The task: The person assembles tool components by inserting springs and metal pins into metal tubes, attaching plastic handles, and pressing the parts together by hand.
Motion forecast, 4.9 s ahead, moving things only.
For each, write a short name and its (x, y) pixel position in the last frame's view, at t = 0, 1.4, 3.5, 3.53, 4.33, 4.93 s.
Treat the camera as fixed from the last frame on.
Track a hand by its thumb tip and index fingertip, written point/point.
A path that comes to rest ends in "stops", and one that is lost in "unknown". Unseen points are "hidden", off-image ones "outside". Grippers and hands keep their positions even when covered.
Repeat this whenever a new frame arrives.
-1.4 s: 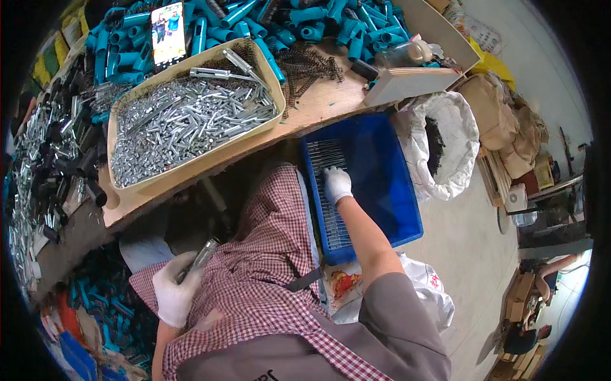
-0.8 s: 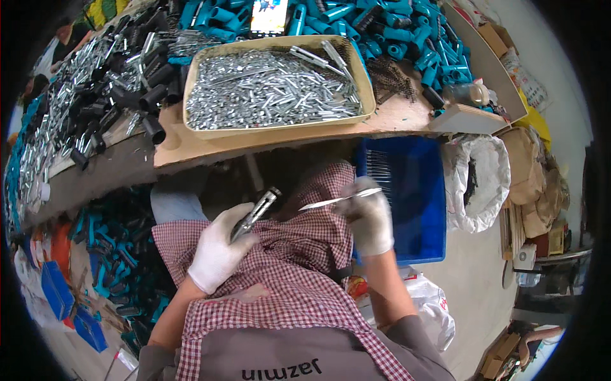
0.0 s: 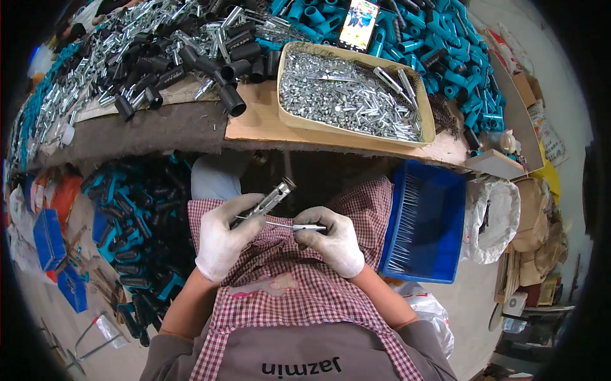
metal tube with black grip: (267, 203) (286, 230) (273, 205) (273, 204) (266, 245) (278, 250)
teal plastic handle: hidden hidden (412, 81) (400, 104) (305, 237) (315, 239)
left hand: (261, 221)/(259, 203) (277, 245)/(280, 225) (268, 220)/(264, 200) (269, 218)/(265, 198) (285, 262)/(285, 228) (300, 265)/(306, 232)
right hand: (298, 234)/(296, 224) (333, 210)/(307, 206) (448, 93)/(440, 86) (439, 112)/(428, 103) (317, 243)/(306, 222) (327, 240)/(310, 213)

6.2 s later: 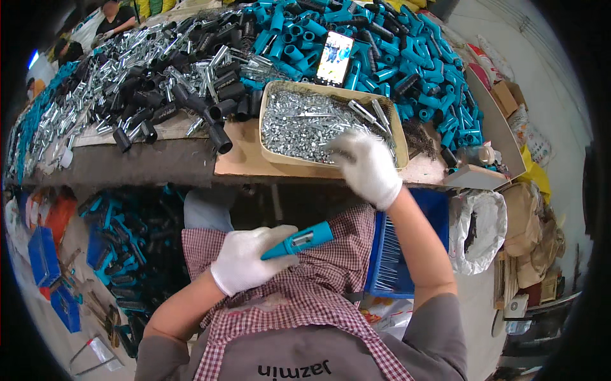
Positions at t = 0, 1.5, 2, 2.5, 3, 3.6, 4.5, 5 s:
teal plastic handle: (300, 241) (277, 259) (280, 266) (283, 230) (279, 230) (267, 239) (294, 240) (266, 213)
left hand: (298, 263)/(294, 232) (277, 276)/(276, 253) (281, 284)/(282, 259) (266, 252)/(269, 221) (270, 253)/(268, 221) (266, 253)/(265, 207) (277, 265)/(282, 233) (253, 240)/(255, 217)
right hand: (332, 157)/(329, 149) (285, 272)/(287, 260) (282, 277)/(282, 261) (315, 148)/(312, 141) (324, 134)/(326, 129) (272, 228)/(278, 221) (306, 153)/(311, 152) (319, 149)/(316, 147)

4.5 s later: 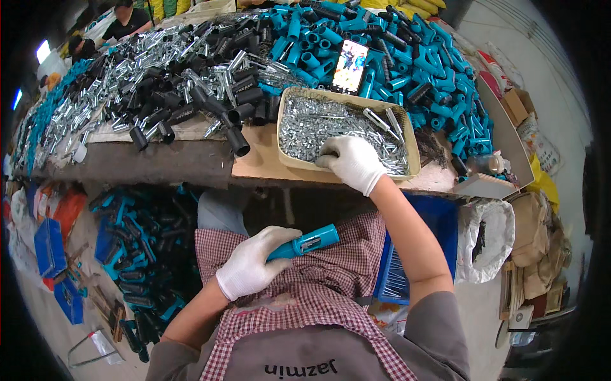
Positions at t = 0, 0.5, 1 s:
teal plastic handle: (307, 243) (281, 215) (267, 212)
left hand: (290, 266)/(296, 236) (268, 241)/(270, 219) (254, 240)/(258, 214)
right hand: (322, 159)/(326, 158) (335, 155)/(332, 153) (268, 228)/(281, 219)

